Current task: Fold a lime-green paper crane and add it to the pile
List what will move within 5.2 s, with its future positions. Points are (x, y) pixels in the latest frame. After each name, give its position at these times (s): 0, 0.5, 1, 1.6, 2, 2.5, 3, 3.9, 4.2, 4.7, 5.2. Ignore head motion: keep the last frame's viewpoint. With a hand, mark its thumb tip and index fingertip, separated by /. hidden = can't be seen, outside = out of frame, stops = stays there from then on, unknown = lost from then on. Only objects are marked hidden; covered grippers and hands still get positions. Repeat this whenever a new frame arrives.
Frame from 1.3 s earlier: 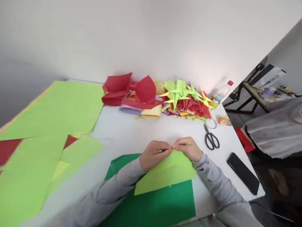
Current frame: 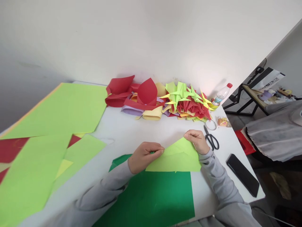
partly folded lime-green paper: (176, 158) (179, 151) (171, 161) (168, 167) (169, 171) (168, 167) (170, 170) (166, 155) (152, 148) (165, 160) (167, 163)
left hand: (164, 149)/(158, 160) (156, 145)/(152, 154) (166, 143)/(165, 146) (172, 149)/(171, 154) (173, 152)/(170, 159) (170, 148)/(168, 153) (174, 146)/(172, 153) (169, 130)/(161, 139) (154, 120)/(146, 128) (174, 135)/(166, 142) (176, 145)/(170, 149)
right hand: (182, 136)/(183, 140) (187, 131)/(189, 134) (175, 141)/(178, 146) (176, 145)/(173, 149) (174, 151)/(173, 154) (177, 144)/(175, 147) (176, 147)/(177, 152) (175, 141)/(176, 145) (182, 143)/(183, 148) (170, 151)/(173, 147) (171, 155)/(173, 150)

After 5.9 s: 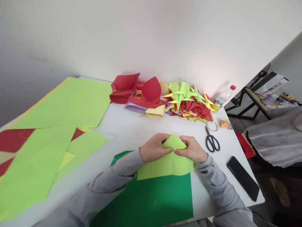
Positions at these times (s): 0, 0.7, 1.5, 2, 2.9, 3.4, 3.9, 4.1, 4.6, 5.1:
partly folded lime-green paper: (170, 161) (169, 160) (157, 152) (171, 161) (177, 153) (173, 153) (172, 156) (171, 155) (170, 150) (170, 138)
left hand: (174, 150)/(175, 147) (173, 150)/(174, 149) (161, 142)/(159, 140) (174, 155)/(173, 152) (163, 146)/(156, 145) (160, 150)/(155, 152) (163, 159)/(153, 159) (166, 155)/(155, 157) (163, 147)/(147, 149) (155, 137)/(156, 137)
right hand: (175, 153)/(176, 148) (175, 157)/(178, 149) (187, 149)/(188, 147) (172, 151)/(173, 153) (183, 148)/(180, 144) (177, 149)/(175, 145) (176, 151)/(176, 149) (178, 148)/(178, 148) (181, 143)/(184, 145) (189, 140)/(188, 140)

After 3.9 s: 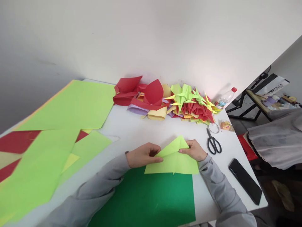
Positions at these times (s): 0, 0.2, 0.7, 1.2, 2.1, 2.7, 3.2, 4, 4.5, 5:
partly folded lime-green paper: (174, 158) (173, 157) (172, 152) (172, 139) (170, 148) (169, 149) (179, 146) (174, 167) (168, 165) (164, 168)
left hand: (166, 161)/(155, 161) (169, 157)/(158, 159) (165, 149)/(149, 151) (157, 139)/(158, 139) (165, 166)/(170, 157) (163, 165)/(166, 159) (158, 140)/(163, 144) (170, 157)/(171, 149) (166, 150)/(165, 147) (164, 147)/(167, 145)
right hand: (178, 153)/(178, 151) (180, 150)/(180, 150) (183, 145)/(186, 146) (191, 142)/(190, 142) (176, 166)/(179, 146) (177, 164)/(179, 143) (193, 152)/(201, 135) (176, 154)/(173, 151) (172, 159)/(171, 149) (169, 161)/(171, 152)

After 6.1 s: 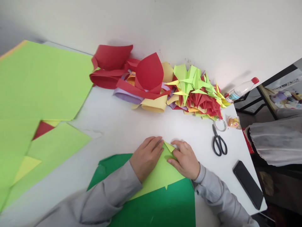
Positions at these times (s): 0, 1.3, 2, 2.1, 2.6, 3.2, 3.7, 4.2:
partly folded lime-green paper: (162, 172) (166, 171) (168, 172) (169, 172) (168, 173) (173, 172) stops
left hand: (163, 147)/(167, 142) (163, 148)/(167, 139) (165, 154)/(176, 145) (165, 154)/(176, 145) (166, 155)/(176, 148) (171, 162)/(178, 149) stops
right hand: (167, 161)/(172, 157) (175, 151)/(176, 158) (174, 152)/(177, 158) (174, 155)/(177, 158) (175, 162)/(177, 156) (185, 153)/(178, 149) (183, 153)/(178, 151) (178, 156)/(177, 154)

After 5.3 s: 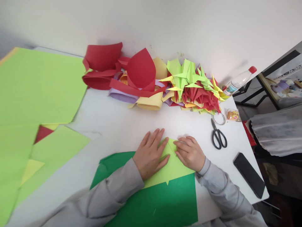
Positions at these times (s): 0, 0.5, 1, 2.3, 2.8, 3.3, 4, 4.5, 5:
partly folded lime-green paper: (171, 166) (171, 166) (172, 167) (172, 165) (172, 166) (172, 165) (172, 164) (172, 164) (164, 170)
left hand: (168, 153)/(168, 139) (168, 153)/(168, 140) (169, 159)/(174, 147) (169, 173)/(178, 155) (170, 173)/(177, 154) (169, 174)/(178, 155) (172, 174)/(177, 152) (169, 169)/(177, 152) (168, 143)/(170, 145)
right hand: (176, 151)/(175, 152) (176, 151)/(175, 151) (176, 151)/(175, 151) (181, 148)/(175, 145) (172, 150)/(171, 140) (180, 147)/(176, 144) (175, 145)/(172, 142) (174, 148)/(174, 141) (172, 152)/(174, 143)

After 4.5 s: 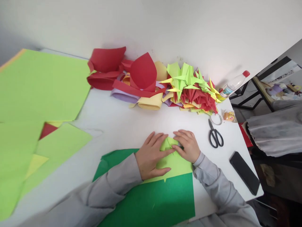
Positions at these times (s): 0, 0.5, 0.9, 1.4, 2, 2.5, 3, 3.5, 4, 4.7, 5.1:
partly folded lime-green paper: (170, 161) (163, 165) (166, 158) (160, 171) (161, 168) (162, 171) (159, 175) (159, 176) (156, 178) (148, 170) (155, 165)
left hand: (167, 166)/(175, 150) (167, 140)/(169, 143) (171, 140)/(170, 147) (162, 149)/(163, 160) (167, 149)/(165, 160) (166, 150)/(164, 161) (166, 150)/(161, 161) (161, 148)/(157, 160) (169, 155)/(158, 166) (157, 139)/(137, 150) (168, 151)/(166, 148)
right hand: (173, 146)/(173, 140) (170, 149)/(173, 140) (176, 140)/(174, 144) (175, 149)/(172, 154) (169, 153)/(170, 156) (167, 155)/(170, 160) (166, 157)/(167, 162) (168, 160)/(180, 165) (167, 163)/(179, 168) (171, 162)/(183, 164) (169, 158)/(182, 160)

